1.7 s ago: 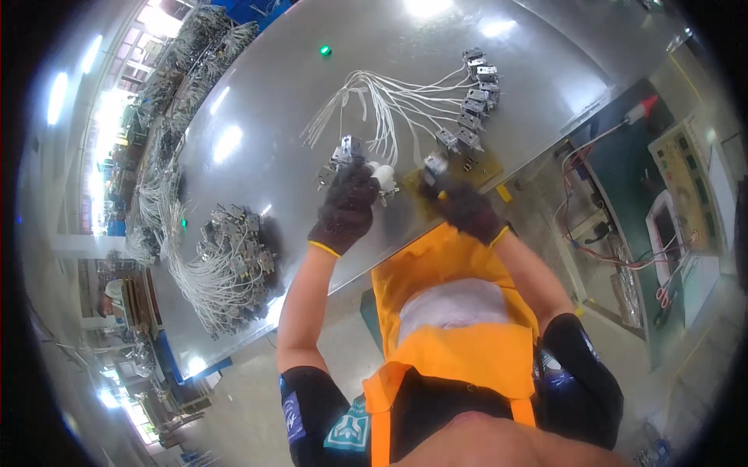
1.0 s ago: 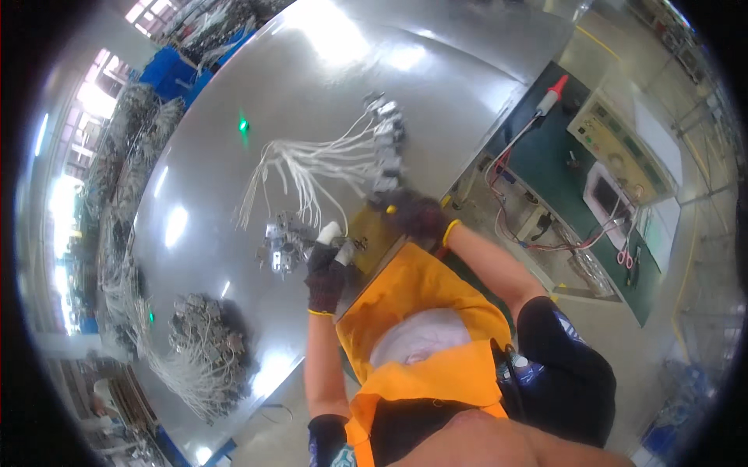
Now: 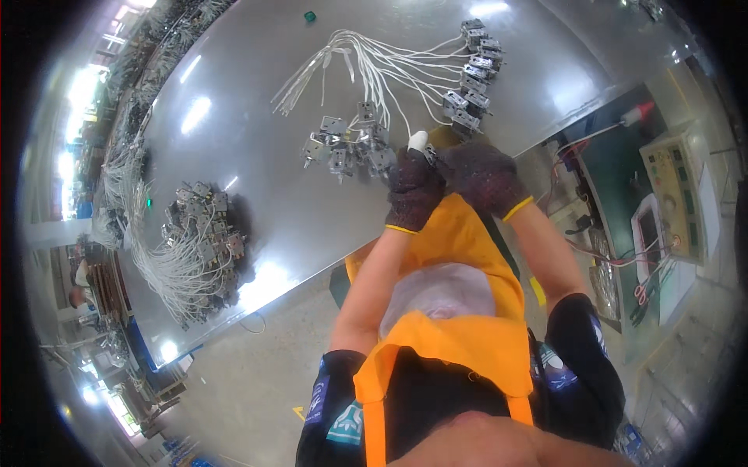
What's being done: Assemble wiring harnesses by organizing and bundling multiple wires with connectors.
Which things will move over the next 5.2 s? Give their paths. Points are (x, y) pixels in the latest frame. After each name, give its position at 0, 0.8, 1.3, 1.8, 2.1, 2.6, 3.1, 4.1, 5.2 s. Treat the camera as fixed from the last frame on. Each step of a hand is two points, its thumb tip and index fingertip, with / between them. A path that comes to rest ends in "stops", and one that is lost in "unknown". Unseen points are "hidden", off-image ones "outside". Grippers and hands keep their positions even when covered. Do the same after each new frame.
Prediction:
bundle of white wires with metal connectors: (395, 84) (396, 83) (395, 83) (398, 85) (393, 101) (391, 104) (383, 100) stops
yellow and black screwdriver: hidden hidden (417, 203) (493, 135) (459, 148) hidden hidden (436, 174) hidden
left hand: (441, 169)/(426, 139) (443, 166)/(427, 140) (384, 125)/(358, 100) (420, 173)/(409, 143) (435, 168)/(408, 138) (437, 171)/(420, 143) (440, 164)/(423, 142) (403, 149)/(385, 135) (447, 177)/(422, 149)
right hand: (451, 167)/(457, 168) (442, 176)/(443, 168) (408, 208)/(401, 185) (478, 136)/(476, 120) (458, 159)/(450, 143) (449, 175)/(446, 163) (440, 172)/(445, 169) (429, 170)/(421, 146) (446, 176)/(435, 159)

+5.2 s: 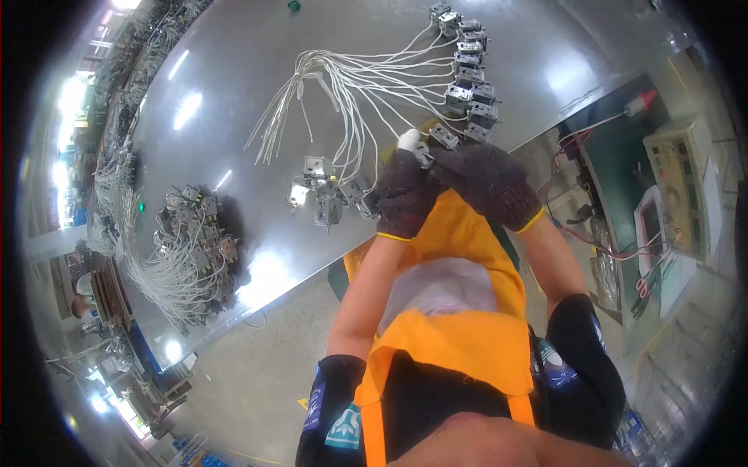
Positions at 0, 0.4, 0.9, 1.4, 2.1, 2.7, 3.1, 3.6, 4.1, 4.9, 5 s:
bundle of white wires with metal connectors: (372, 96) (370, 93) (369, 93) (371, 86) (376, 94) (379, 80) (373, 83) stops
yellow and black screwdriver: hidden hidden hidden hidden (433, 158) hidden hidden hidden (410, 184) (459, 135) (444, 137)
left hand: (444, 171)/(417, 142) (444, 162)/(425, 136) (413, 204)/(407, 172) (403, 173)/(389, 148) (406, 179)/(368, 148) (423, 165)/(385, 143) (434, 161)/(417, 133) (442, 159)/(423, 133) (377, 183)/(364, 162) (404, 162)/(390, 133) (412, 166)/(393, 140)
right hand: (443, 173)/(431, 154) (444, 164)/(448, 161) (441, 184)/(444, 177) (409, 165)/(405, 124) (417, 163)/(409, 135) (437, 165)/(422, 140) (445, 169)/(445, 160) (435, 162)/(439, 154) (395, 201)/(381, 173) (440, 146)/(431, 121) (442, 150)/(432, 125)

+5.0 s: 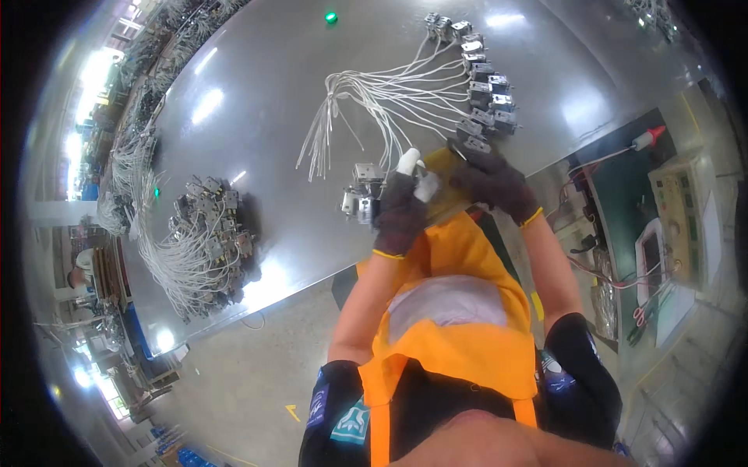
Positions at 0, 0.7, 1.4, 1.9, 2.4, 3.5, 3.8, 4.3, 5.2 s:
bundle of white wires with metal connectors: (400, 103) (396, 108) (398, 103) (397, 107) (402, 94) (400, 91) (401, 91) (393, 87) (416, 93)
yellow and black screwdriver: (463, 160) hidden hidden (445, 195) (469, 158) (435, 212) (426, 226) (428, 182) (481, 160)
left hand: (432, 184)/(417, 158) (459, 189)/(437, 156) (462, 186)/(447, 149) (408, 201)/(393, 180) (420, 179)/(405, 152) (447, 181)/(438, 153) (381, 170)/(362, 136) (376, 163)/(370, 129) (421, 192)/(409, 160)
right hand: (461, 172)/(453, 148) (458, 191)/(456, 177) (456, 184)/(457, 177) (423, 205)/(418, 191) (460, 165)/(445, 139) (459, 190)/(462, 190) (426, 243)/(418, 240) (413, 184)/(412, 157) (471, 166)/(464, 138)

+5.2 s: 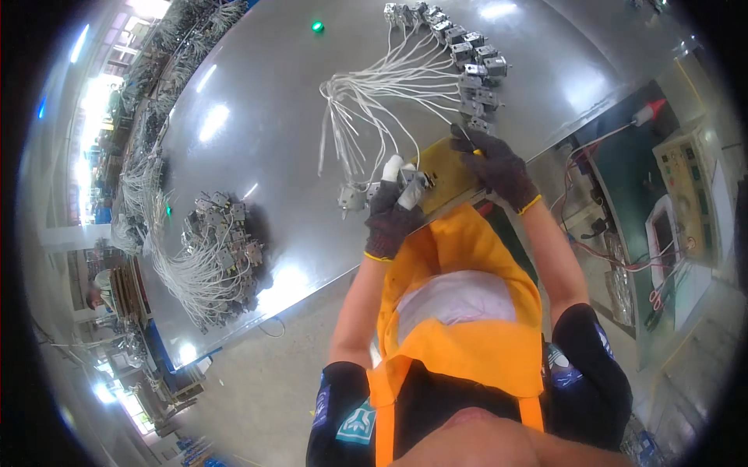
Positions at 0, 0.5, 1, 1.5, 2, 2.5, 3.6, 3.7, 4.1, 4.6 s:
bundle of white wires with metal connectors: (403, 91) (398, 87) stops
yellow and black screwdriver: (476, 151) (471, 169) (464, 183) (457, 199) (450, 214) hidden hidden hidden hidden (456, 210)
left hand: (418, 189)/(404, 158) (442, 175)/(420, 147) (460, 186)/(431, 148) (454, 176)/(434, 148) (367, 208)/(374, 173) (438, 183)/(411, 148) (453, 178)/(429, 152) (451, 177)/(431, 151) (456, 175)/(438, 151) (384, 193)/(368, 165)
right hand: (466, 158)/(457, 130) (470, 184)/(456, 160) (465, 186)/(452, 168) (456, 180)/(461, 177) (438, 226)/(424, 205) (435, 185)/(430, 153) (463, 185)/(456, 169) (455, 183)/(453, 172) (454, 179)/(461, 177) (437, 215)/(424, 190)

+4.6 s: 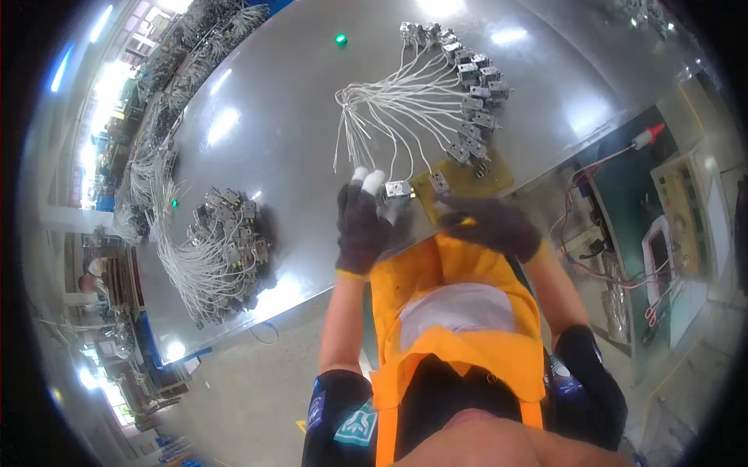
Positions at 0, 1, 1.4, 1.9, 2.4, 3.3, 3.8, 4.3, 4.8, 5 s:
bundle of white wires with metal connectors: (413, 99) (421, 102) (419, 102) (416, 104) (418, 105) (417, 101) (421, 102) (417, 99) (434, 99) (434, 99)
yellow and black screwdriver: (464, 219) (474, 171) (477, 181) (472, 198) (467, 215) (478, 173) (476, 188) hidden hidden hidden
left hand: (395, 202)/(383, 174) (425, 189)/(413, 167) (462, 189)/(435, 162) (467, 194)/(447, 165) (405, 205)/(397, 179) (415, 187)/(404, 167) (449, 179)/(434, 162) (443, 170)/(451, 168) (418, 183)/(398, 144) (318, 103)/(313, 111)
right hand: (447, 223)/(435, 200) (457, 183)/(449, 155) (473, 198)/(463, 178) (460, 193)/(463, 192) (454, 221)/(446, 209) (465, 181)/(461, 168) (478, 200)/(470, 181) (464, 191)/(466, 189) (605, 186)/(612, 177) (618, 182)/(623, 170)

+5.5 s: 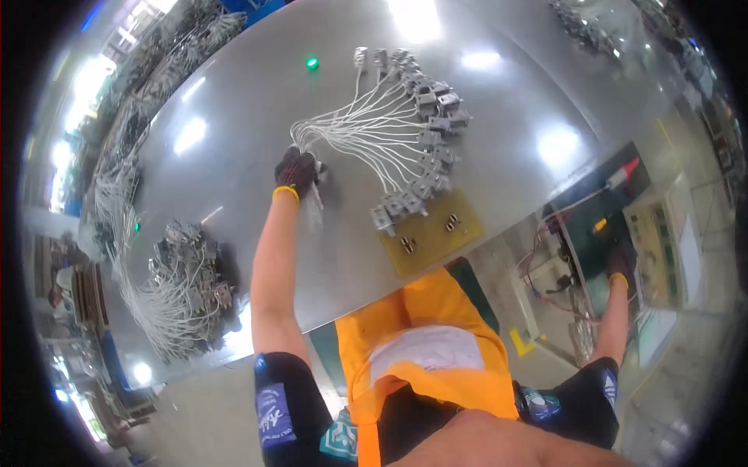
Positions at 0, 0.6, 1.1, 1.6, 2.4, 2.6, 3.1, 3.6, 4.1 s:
bundle of white wires with metal connectors: (374, 131) (303, 146) (321, 156) (319, 198) (325, 196) (327, 196) (332, 200) (339, 196) (319, 193)
small black knob with metal shaft: hidden hidden hidden hidden (469, 265) (440, 271) (416, 270) hidden hidden
left hand: (312, 167)/(308, 168) (361, 122)/(352, 96) (397, 202)/(391, 192) (401, 279)/(382, 265) (399, 247)/(385, 223) (396, 251)/(385, 224) (405, 252)/(392, 227) (413, 246)/(399, 226) (415, 240)/(396, 221)
right hand: (618, 246)/(620, 236) (549, 157)/(545, 140) (430, 187)/(422, 183) (418, 279)/(406, 274) (477, 268)/(466, 251) (446, 279)/(438, 271) (417, 278)/(418, 257) (409, 276)/(402, 266) (427, 260)/(419, 261)

